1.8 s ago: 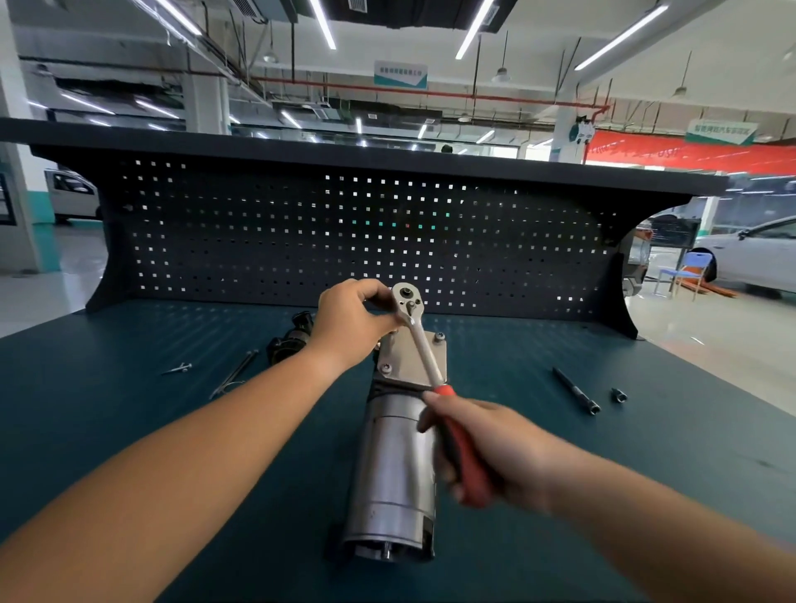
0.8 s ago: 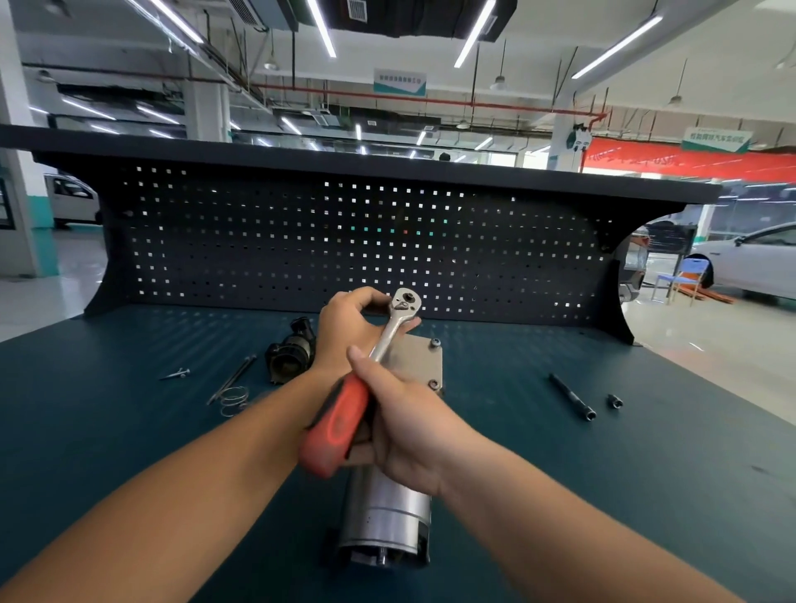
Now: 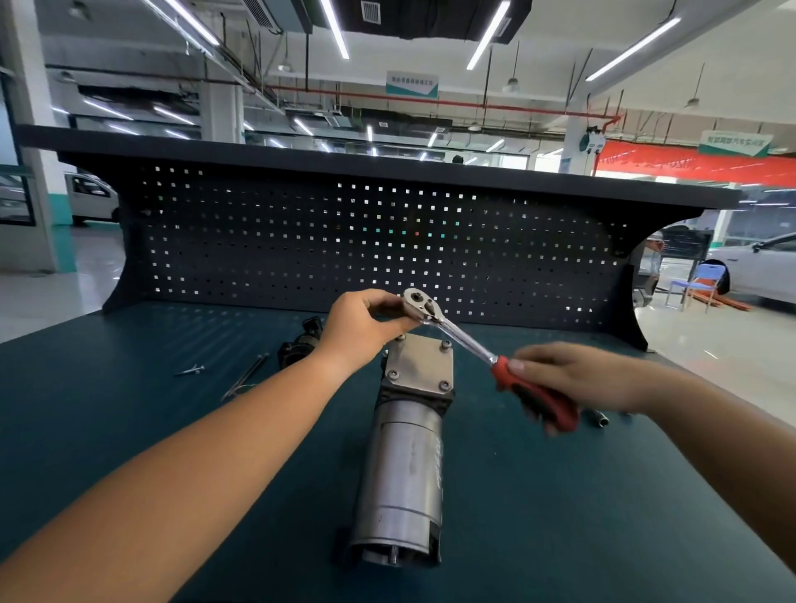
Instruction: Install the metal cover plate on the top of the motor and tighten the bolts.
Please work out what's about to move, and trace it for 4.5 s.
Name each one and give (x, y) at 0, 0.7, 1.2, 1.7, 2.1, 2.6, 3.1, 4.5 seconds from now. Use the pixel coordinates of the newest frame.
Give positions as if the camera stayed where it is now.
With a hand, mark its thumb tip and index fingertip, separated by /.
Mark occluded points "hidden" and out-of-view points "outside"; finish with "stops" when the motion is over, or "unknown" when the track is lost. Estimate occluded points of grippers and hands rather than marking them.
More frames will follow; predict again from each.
ratchet wrench with red handle: (493, 362) (392, 373) (495, 320) (489, 371) (484, 370) (471, 384) (543, 342) (540, 379)
left hand: (418, 323)/(416, 311) (428, 315)/(404, 315) (423, 317)/(408, 313) (422, 328)/(413, 311) (420, 400)/(414, 328) (424, 398)/(411, 330) (427, 400)/(416, 310) (457, 342)/(463, 299)
right hand: (504, 365)/(500, 386) (376, 367)/(358, 399) (536, 331)/(525, 321) (505, 399)/(487, 389) (487, 385)/(497, 413) (461, 396)/(469, 429) (543, 349)/(543, 394) (549, 389)/(551, 432)

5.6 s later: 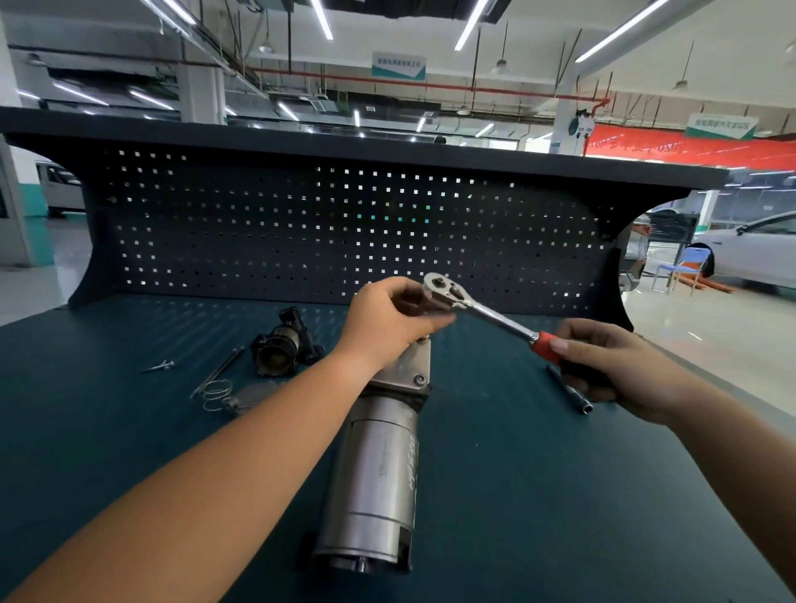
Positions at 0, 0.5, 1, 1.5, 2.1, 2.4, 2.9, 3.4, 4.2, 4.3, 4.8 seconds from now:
ratchet wrench with red handle: (524, 333) (527, 350) (530, 355) (522, 350) (523, 352) (521, 371) (518, 372) (495, 375) (528, 333) (529, 325) (464, 389)
left hand: (451, 316)/(438, 304) (408, 295)/(441, 308) (412, 297)/(440, 313) (450, 321)/(446, 313) (437, 301)/(446, 291) (400, 294)/(432, 307) (408, 295)/(437, 311) (444, 326)/(443, 315) (442, 313)/(442, 306) (441, 313)/(440, 307) (460, 325)/(436, 324)
right hand: (543, 347)/(560, 363) (550, 372)/(571, 386) (552, 374)/(572, 393) (538, 366)/(558, 388) (572, 440)/(557, 384) (570, 451)/(559, 399) (564, 455)/(556, 400) (523, 466)/(518, 399) (615, 380)/(571, 329) (613, 361)/(566, 319) (450, 517)/(470, 413)

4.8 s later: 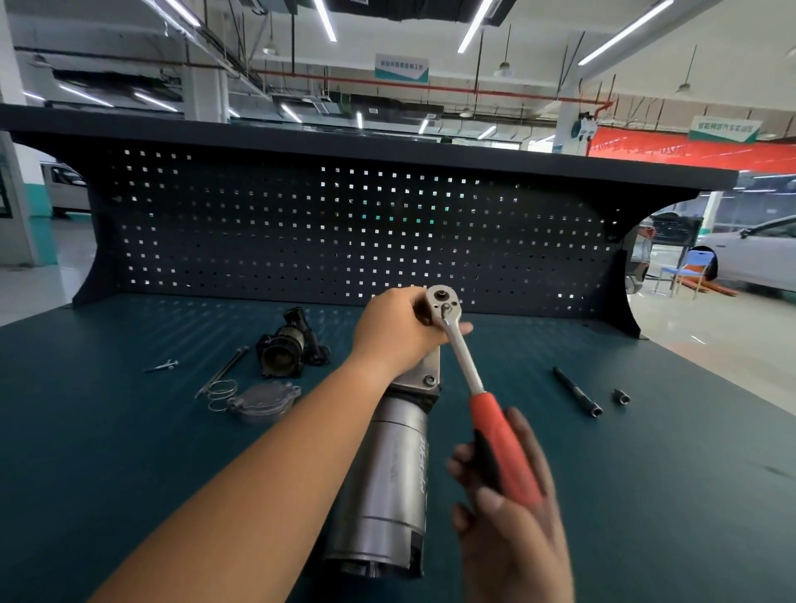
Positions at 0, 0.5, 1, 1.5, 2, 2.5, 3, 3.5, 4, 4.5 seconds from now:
ratchet wrench with red handle: (476, 390) (523, 372) (533, 372) (417, 384) (541, 332) (492, 383) (473, 383) (528, 314) (441, 389) (537, 349)
left hand: (471, 326)/(446, 325) (450, 323)/(446, 321) (460, 316)/(455, 309) (466, 323)/(449, 313) (452, 319)/(448, 315) (454, 318)/(455, 310) (444, 319)/(441, 315) (452, 315)/(444, 310) (455, 324)/(452, 315) (452, 316)/(452, 310)
right hand: (465, 522)/(485, 415) (578, 421)/(558, 386) (556, 417)/(585, 419) (304, 517)/(379, 382) (625, 370)/(614, 335) (464, 481)/(520, 426) (466, 464)/(506, 436) (586, 313)/(563, 308) (397, 495)/(438, 421) (580, 387)/(582, 351)

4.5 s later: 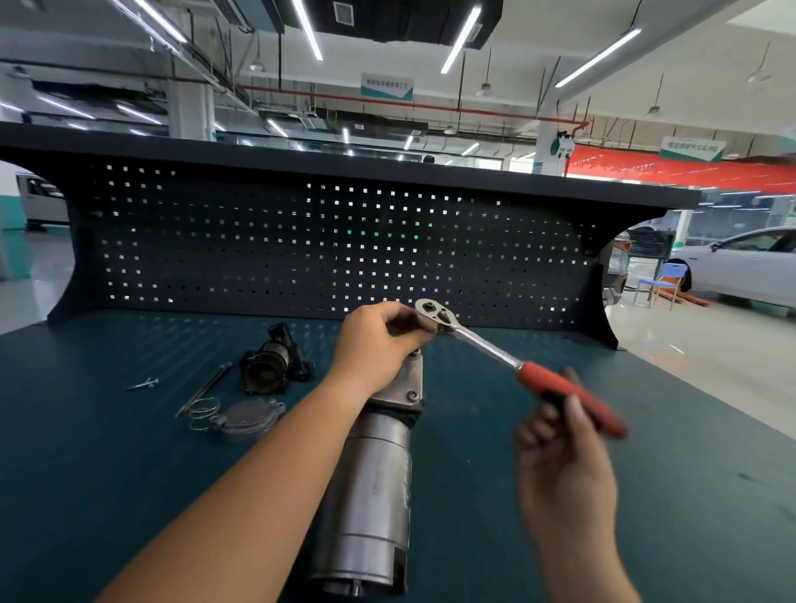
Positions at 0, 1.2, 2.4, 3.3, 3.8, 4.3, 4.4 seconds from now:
ratchet wrench with red handle: (515, 364) (495, 398) (467, 396) (457, 405) (503, 376) (519, 346) (517, 372)
left hand: (434, 332)/(433, 327) (432, 337)/(432, 334) (426, 333)/(416, 333) (441, 339)/(424, 330) (431, 332)/(430, 331) (435, 328)/(435, 322) (437, 329)/(433, 322)
right hand: (555, 401)/(556, 366) (531, 434)/(525, 396) (464, 433)/(480, 392) (405, 448)/(455, 403) (525, 379)/(521, 382) (553, 359)/(546, 344) (537, 391)/(546, 381)

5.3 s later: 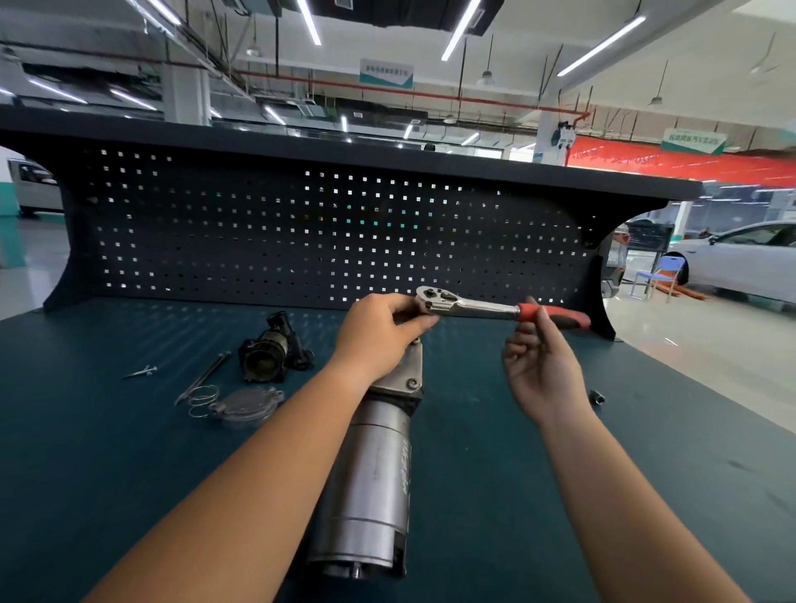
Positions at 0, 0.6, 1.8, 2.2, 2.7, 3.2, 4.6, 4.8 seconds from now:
ratchet wrench with red handle: (504, 310) (439, 397) (448, 394) (439, 391) (512, 324) (435, 390) (419, 381) (410, 384)
left hand: (435, 315)/(433, 313) (442, 328)/(426, 319) (437, 327)/(425, 322) (434, 325)/(416, 326) (435, 318)/(429, 319) stops
right hand: (538, 314)/(532, 303) (397, 414)/(451, 411) (405, 435)/(435, 393) (403, 440)/(441, 385) (574, 327)/(553, 315) (369, 466)/(438, 407) (342, 461)/(417, 380) (313, 471)/(398, 380)

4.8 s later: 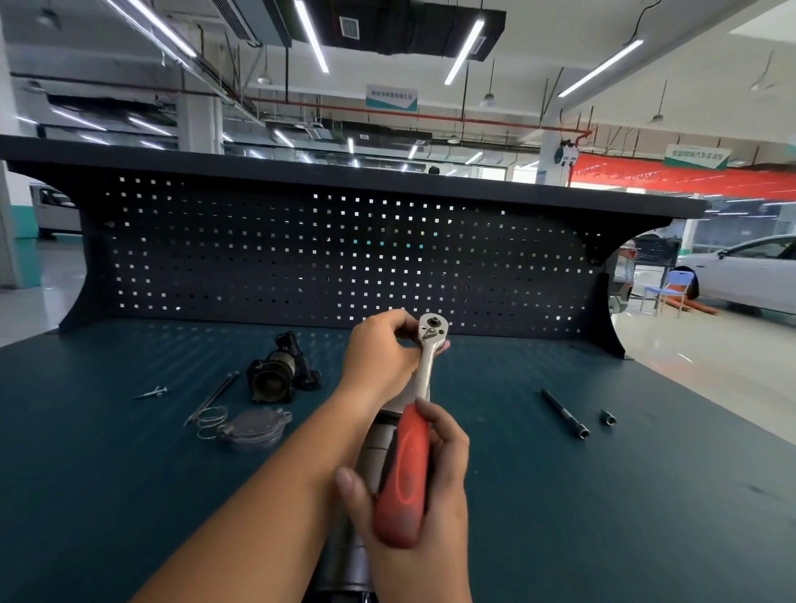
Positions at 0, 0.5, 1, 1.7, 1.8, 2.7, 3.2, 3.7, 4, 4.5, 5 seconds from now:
ratchet wrench with red handle: (417, 408) (519, 340) (499, 398) (528, 368) (520, 349) (442, 395) (452, 421) (448, 418) (521, 373) (527, 366) (521, 388)
left hand: (449, 341)/(430, 342) (444, 342)/(433, 340) (442, 347)/(435, 345) (444, 346)/(437, 343) (447, 345)/(439, 342) (438, 341)/(430, 341) (438, 352)/(435, 339) (440, 349)/(436, 347) (441, 342)/(441, 339) (441, 398)/(424, 346) (434, 426)/(426, 354)
right hand: (322, 497)/(405, 405) (561, 350)/(555, 331) (502, 416)/(535, 414) (556, 383)/(554, 368) (554, 364)/(541, 356) (380, 459)/(439, 378) (390, 478)/(437, 402) (399, 458)/(437, 399) (561, 377)/(525, 361) (551, 370)/(565, 367) (552, 385)/(549, 394)

